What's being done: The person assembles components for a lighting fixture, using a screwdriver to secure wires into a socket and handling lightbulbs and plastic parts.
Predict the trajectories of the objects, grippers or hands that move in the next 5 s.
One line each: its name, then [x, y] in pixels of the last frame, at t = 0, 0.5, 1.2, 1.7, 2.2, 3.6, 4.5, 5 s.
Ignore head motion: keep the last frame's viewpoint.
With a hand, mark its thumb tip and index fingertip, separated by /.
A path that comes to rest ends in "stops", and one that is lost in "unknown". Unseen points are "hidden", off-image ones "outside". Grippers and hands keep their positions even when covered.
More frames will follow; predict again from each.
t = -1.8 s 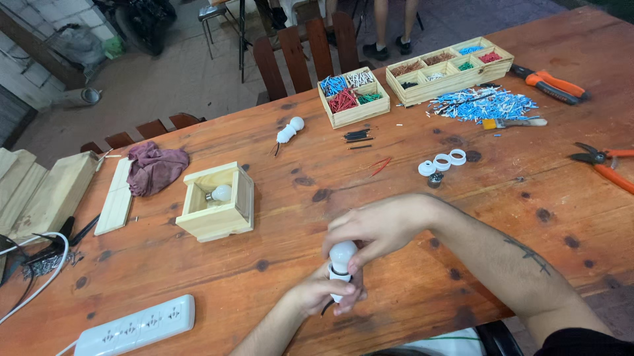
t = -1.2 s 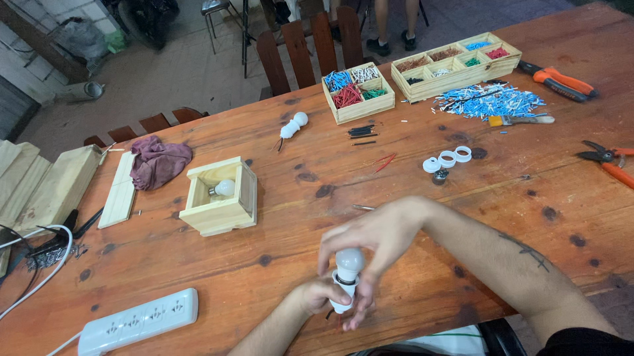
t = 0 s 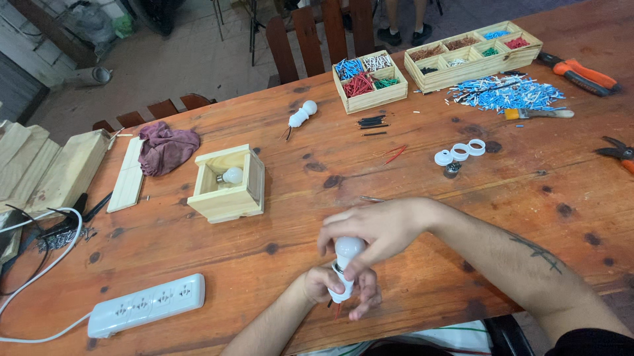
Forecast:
white light bulb: [349, 251] [352, 250] [308, 164] [221, 182] [226, 189] [223, 185] [217, 181] [226, 194]
white plastic socket ring: [343, 274] [342, 271] [339, 229] [354, 219] [358, 221] [364, 224] stops
white plastic socket ring: [342, 285] [340, 283] [344, 240] [361, 229] [362, 231] [368, 236] stops
white domed socket cap: [339, 296] [338, 293] [345, 250] [364, 236] [363, 239] [368, 245] stops
metal socket core with wires: [343, 269] [343, 265] [338, 225] hidden hidden hidden hidden hidden
left hand: [340, 291]/[364, 299] [339, 284]/[362, 298] [351, 229]/[355, 229] [358, 223]/[368, 224] [361, 225]/[366, 214] [365, 230]/[372, 219] stops
right hand: [346, 280]/[328, 258] [353, 264]/[344, 264] [315, 180]/[300, 154] [233, 185]/[224, 174] [234, 183]/[235, 184] [231, 188]/[219, 181] [214, 191]/[211, 188] [232, 196]/[221, 195]

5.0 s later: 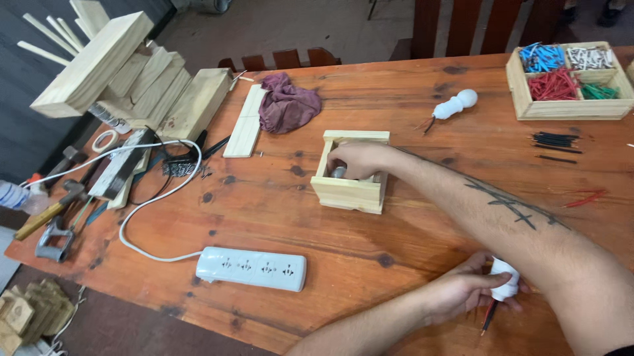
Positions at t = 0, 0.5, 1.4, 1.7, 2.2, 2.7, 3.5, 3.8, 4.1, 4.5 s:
white light bulb: [339, 172] [338, 173] [352, 171] stops
white plastic socket ring: [505, 268] [507, 268] [498, 252] [551, 291] hidden hidden [613, 218] [613, 223] [614, 230] [614, 230]
white plastic socket ring: [505, 283] [505, 284] [489, 267] [487, 274] [485, 286] [482, 299] [472, 249] [481, 252] [485, 259] [491, 260]
white domed socket cap: [501, 294] [501, 294] [488, 279] hidden hidden hidden [471, 260] [477, 261] [481, 269] [488, 272]
metal socket core with wires: hidden hidden [492, 250] [492, 257] [492, 268] [493, 279] [472, 241] [484, 242] [488, 248] [493, 251]
left hand: [511, 277]/[517, 268] [509, 278]/[517, 267] [486, 270]/[501, 256] [531, 312]/[538, 305] [553, 352]/[546, 344] [506, 338]/[495, 329] [482, 253]/[489, 245] [483, 243]/[501, 242] [487, 250]/[506, 248] [482, 263]/[506, 248]
right hand: [345, 177]/[331, 171] [352, 175]/[344, 168] [423, 189]/[453, 195] [522, 288]/[522, 234] [514, 294]/[532, 293] [514, 331]/[516, 306] [580, 224]/[589, 205] [589, 224]/[604, 207] [584, 197]/[577, 185] [553, 176]/[555, 172]

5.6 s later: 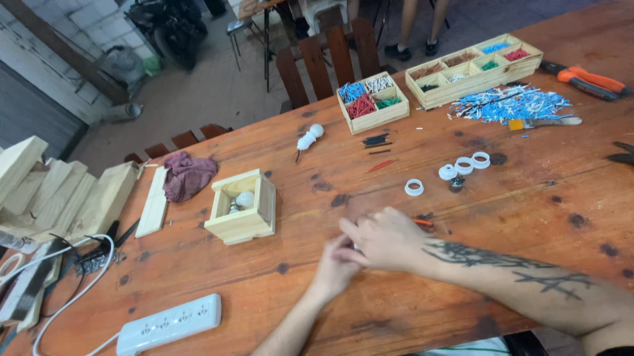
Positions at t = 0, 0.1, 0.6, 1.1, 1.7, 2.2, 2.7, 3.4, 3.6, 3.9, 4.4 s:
white plastic socket ring: hidden hidden hidden hidden [341, 271] [347, 273] [354, 274] [359, 278] [356, 261] [358, 268] [353, 285]
white domed socket cap: hidden hidden hidden hidden [339, 278] [347, 279] [356, 281] [358, 286] [358, 281] [357, 275] [352, 293]
metal socket core with wires: hidden hidden hidden hidden [346, 264] [353, 266] [360, 269] [363, 271] [364, 258] [364, 259] [362, 278]
left hand: [358, 265]/[368, 243] [371, 261]/[371, 247] [376, 277]/[372, 277] [361, 311]/[348, 318] [364, 294]/[364, 289] [365, 288]/[378, 269] [369, 298]/[373, 283] [379, 300]/[377, 289] [382, 288]/[380, 286] [380, 294]/[375, 290] [361, 312]/[370, 302]
right hand: [334, 258]/[354, 232] [331, 242]/[353, 227] [322, 258]/[344, 247] [321, 293]/[335, 275] [339, 281]/[321, 268] [329, 268]/[343, 261] [352, 283]/[335, 282] [364, 280]/[339, 282] [346, 277]/[378, 257] [364, 277]/[353, 261] [356, 282]/[346, 284]

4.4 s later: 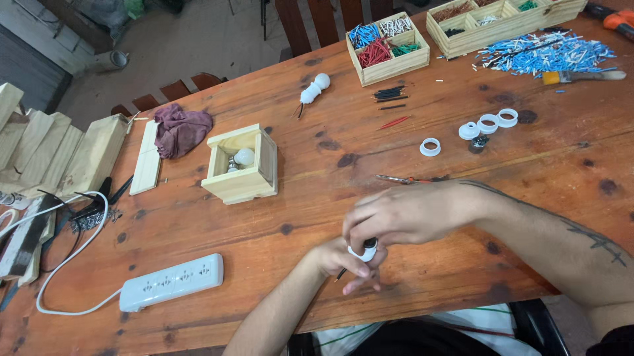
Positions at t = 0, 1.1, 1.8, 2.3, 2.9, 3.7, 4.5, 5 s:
white plastic socket ring: [364, 251] hidden [424, 144] stops
white domed socket cap: [359, 257] [360, 231] [361, 230] [355, 225] [362, 217] [388, 154] stops
metal socket core with wires: [369, 242] [361, 219] [360, 218] [355, 212] [396, 146] [479, 91] [383, 175] [344, 191]
orange-handled screwdriver: [406, 180] [406, 180] [406, 180] [406, 180] [406, 180] [406, 180] [423, 180] [431, 180]
left hand: [368, 276]/[378, 266] [379, 240]/[379, 236] [378, 239]/[379, 231] [374, 228]/[375, 228] [385, 228]/[376, 208] [400, 158]/[381, 151] [386, 183]/[388, 168] [343, 193]/[349, 182]
right hand: [370, 250]/[360, 253] [409, 161]/[401, 146] [429, 153]/[407, 133] [380, 178]/[376, 152] [396, 158]/[383, 144] [492, 86]/[481, 79] [394, 180]/[386, 178] [424, 183]/[422, 175]

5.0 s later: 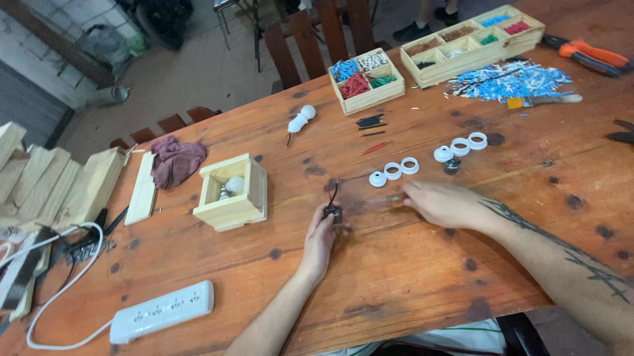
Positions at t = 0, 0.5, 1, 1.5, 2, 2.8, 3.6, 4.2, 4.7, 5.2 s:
metal socket core with wires: [333, 213] [341, 212] [346, 214] [346, 214] [344, 218] [345, 220] [346, 221] [357, 224] [369, 238] [365, 236]
orange-handled screwdriver: [398, 200] [387, 198] [385, 200] [385, 201] [385, 202] [379, 210] [378, 208] [374, 210] [388, 213] [384, 212]
left hand: [331, 215]/[337, 204] [338, 216]/[339, 204] [347, 218]/[345, 206] [346, 217]/[344, 206] [348, 219]/[345, 212] [347, 221]/[344, 212] [344, 221]/[343, 215] [354, 226]/[358, 216] [365, 239]/[372, 231] [362, 237]/[367, 223]
right hand: [407, 202]/[405, 195] [387, 198]/[392, 199] [387, 201]/[394, 202] [388, 198]/[395, 200] [389, 200]/[384, 199] [387, 207]/[392, 208] [386, 211]/[379, 203] [369, 209]/[362, 195] [372, 229]/[370, 227] [369, 232]/[368, 206]

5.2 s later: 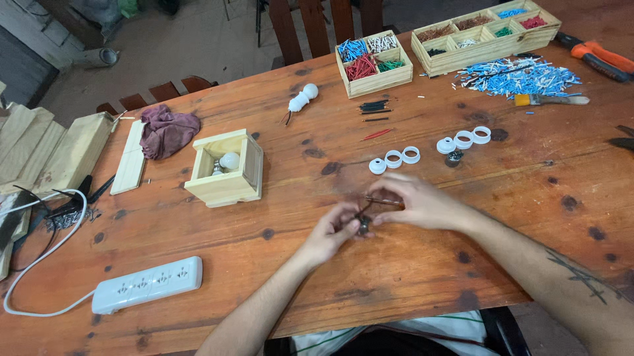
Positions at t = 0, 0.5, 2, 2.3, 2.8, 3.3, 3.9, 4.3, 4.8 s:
metal socket core with wires: [362, 223] [338, 204] [341, 205] [343, 204] [343, 204] [345, 207] [346, 205] [346, 205] [341, 201]
orange-handled screwdriver: [383, 201] [391, 184] [383, 191] [383, 191] [385, 190] [383, 194] [390, 194] [388, 196] [393, 210]
left hand: [359, 224]/[364, 210] [333, 203]/[331, 193] [340, 206]/[336, 196] [342, 206]/[338, 196] [341, 205]/[338, 196] [343, 208]/[338, 197] [345, 208]/[341, 197] [346, 209]/[342, 199] [339, 203]/[336, 193]
right hand: [368, 220]/[368, 194] [402, 185]/[398, 182] [388, 196]/[382, 184] [389, 192]/[384, 187] [390, 192]/[389, 184] [391, 200]/[384, 188] [393, 196]/[399, 189] [390, 202]/[389, 189] [395, 213]/[399, 211]

